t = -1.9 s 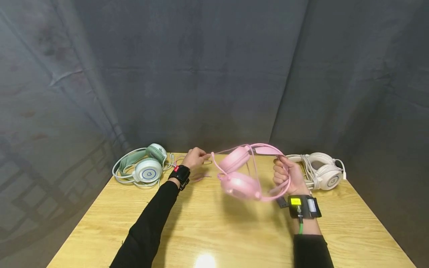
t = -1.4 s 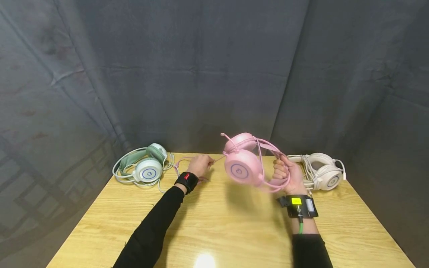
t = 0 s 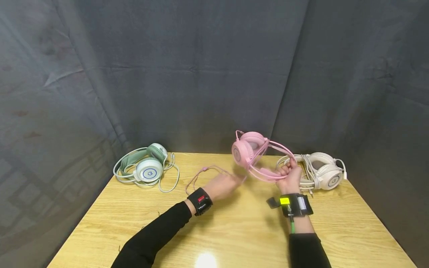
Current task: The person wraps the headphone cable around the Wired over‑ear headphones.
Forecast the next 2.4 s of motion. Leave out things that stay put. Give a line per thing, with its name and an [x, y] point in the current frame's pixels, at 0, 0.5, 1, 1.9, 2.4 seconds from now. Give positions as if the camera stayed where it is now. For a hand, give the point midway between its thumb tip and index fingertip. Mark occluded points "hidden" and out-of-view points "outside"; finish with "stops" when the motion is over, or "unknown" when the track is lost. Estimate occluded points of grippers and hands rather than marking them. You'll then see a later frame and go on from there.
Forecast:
pink wired headphones: [261, 155] [261, 155] [261, 154] [275, 153] hidden
left hand: [244, 180] [244, 181] [240, 182] [233, 169] unknown

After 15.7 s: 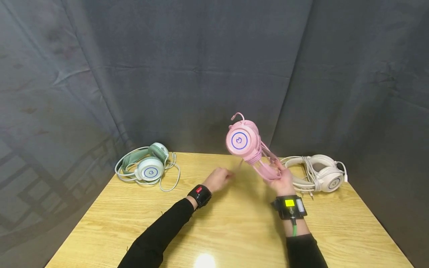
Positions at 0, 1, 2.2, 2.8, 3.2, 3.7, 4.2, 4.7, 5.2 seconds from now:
pink wired headphones: [251, 148] [250, 159] [243, 165] stops
left hand: [235, 179] [243, 180] [245, 182] [250, 185] [249, 184] [231, 180] [199, 173] [157, 164] [153, 167]
right hand: [280, 161] [281, 164] [272, 167] [271, 166] [269, 164] [268, 171] [270, 175] stops

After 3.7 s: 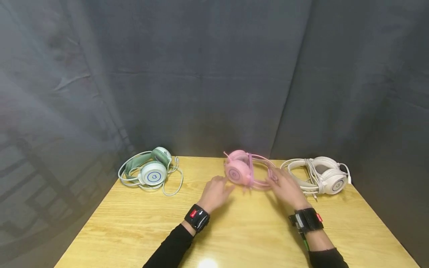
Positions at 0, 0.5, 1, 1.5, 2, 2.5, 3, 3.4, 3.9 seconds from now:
mint green wired headphones: [147, 168] [147, 168] [146, 167] [147, 171] [156, 174] [156, 174] [168, 173] [185, 175] [196, 179]
left hand: [235, 183] [203, 177] [160, 167] [156, 171] [169, 169] [163, 198] [182, 186] [204, 185] [218, 185]
right hand: [272, 173] [274, 177] [273, 178] [271, 178] [268, 180] [259, 181] [233, 190] [216, 183] [215, 176]

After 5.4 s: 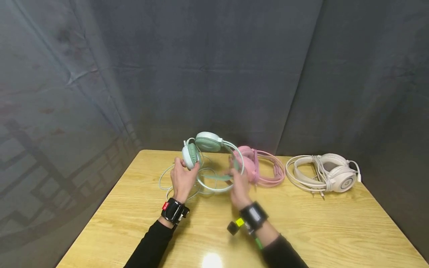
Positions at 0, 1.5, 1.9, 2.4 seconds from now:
mint green wired headphones: [213, 160] [239, 153] [255, 144] hidden
left hand: [194, 165] [216, 155] [215, 164] unknown
right hand: [231, 164] [268, 157] [283, 156] unknown

